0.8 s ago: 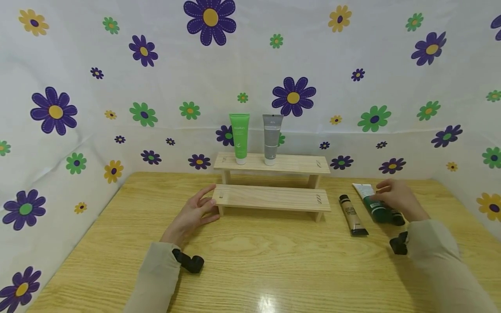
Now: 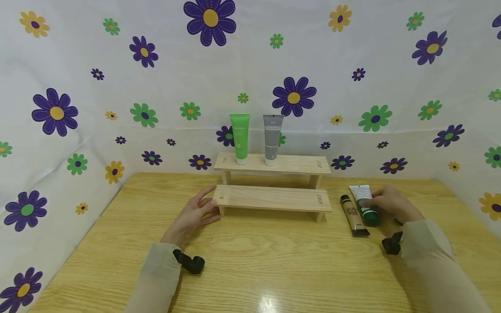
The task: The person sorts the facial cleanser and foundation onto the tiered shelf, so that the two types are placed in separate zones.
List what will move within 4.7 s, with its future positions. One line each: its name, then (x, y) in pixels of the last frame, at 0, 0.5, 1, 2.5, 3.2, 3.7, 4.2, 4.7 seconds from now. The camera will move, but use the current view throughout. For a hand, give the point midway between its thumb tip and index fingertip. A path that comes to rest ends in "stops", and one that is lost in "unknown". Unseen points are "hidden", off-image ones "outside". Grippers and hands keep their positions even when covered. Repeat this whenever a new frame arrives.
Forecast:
white and dark green cleanser tube: (365, 204) (364, 196) (365, 184) (352, 155) (340, 146) (330, 145) (320, 144) (310, 143)
right hand: (363, 202) (364, 192) (365, 179) (351, 154) (341, 147) (332, 145) (322, 144) (312, 143)

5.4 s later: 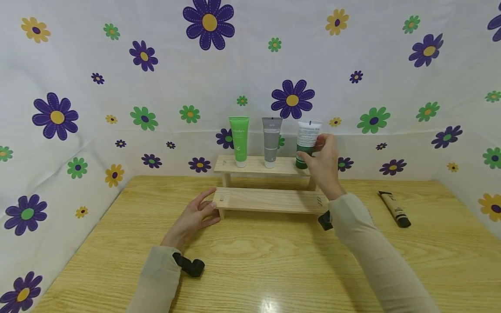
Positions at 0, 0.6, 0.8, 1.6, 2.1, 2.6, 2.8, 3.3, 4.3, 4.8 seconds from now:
right hand: (308, 145) (318, 153) (324, 155) (343, 165) (347, 175) (353, 186) (354, 190) (357, 198) (355, 208) (353, 210)

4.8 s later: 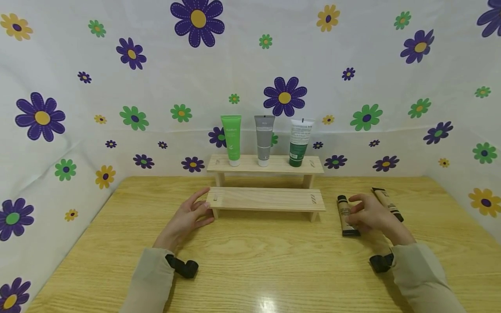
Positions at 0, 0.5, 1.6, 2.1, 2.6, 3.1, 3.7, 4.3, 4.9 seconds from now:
beige foundation tube with black cap: (347, 216) (346, 217) (342, 213) (341, 218) (347, 207) (354, 196) (347, 187) (336, 181) (325, 177)
right hand: (347, 207) (345, 208) (344, 212) (341, 216) unknown

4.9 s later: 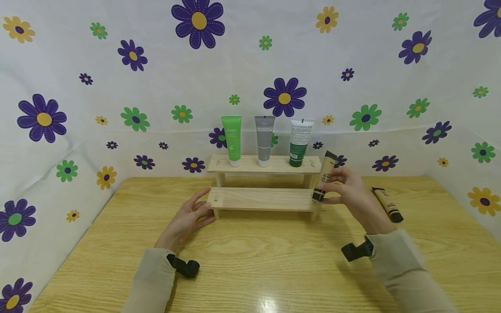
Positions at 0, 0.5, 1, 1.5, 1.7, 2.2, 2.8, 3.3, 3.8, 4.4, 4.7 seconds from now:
beige foundation tube with black cap: (325, 177) (313, 176) (301, 177) (289, 177) (281, 176) (264, 178) (248, 179) (234, 184) (236, 183) stops
right hand: (321, 178) (310, 179) (298, 179) (285, 179) (279, 179) (264, 180) (249, 183) (235, 187) (237, 185) (240, 185) (253, 186)

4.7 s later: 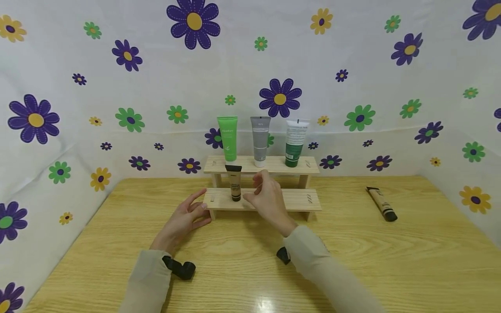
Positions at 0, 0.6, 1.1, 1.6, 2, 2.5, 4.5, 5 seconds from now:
beige foundation tube with black cap: (381, 203) (381, 203) (381, 203) (381, 203) hidden hidden (370, 207) (359, 202)
right hand: (250, 186) (284, 186) (313, 184) (334, 184) (349, 187) (364, 188) (370, 202) (359, 197)

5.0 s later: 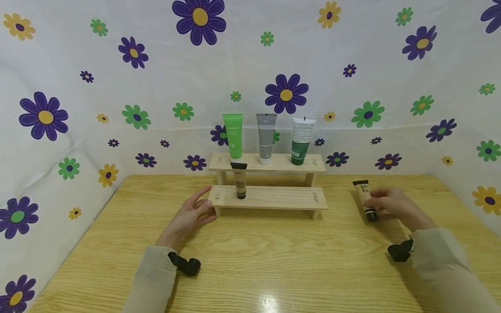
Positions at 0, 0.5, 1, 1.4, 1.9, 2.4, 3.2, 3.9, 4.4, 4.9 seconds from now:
beige foundation tube with black cap: (366, 201) (360, 197) (354, 193) (350, 189) (340, 186) (330, 183) (318, 180) (303, 179) (295, 178) (288, 179)
right hand: (367, 196) (359, 194) (351, 190) (346, 186) (337, 183) (329, 180) (316, 178) (302, 178) (295, 179) (290, 180)

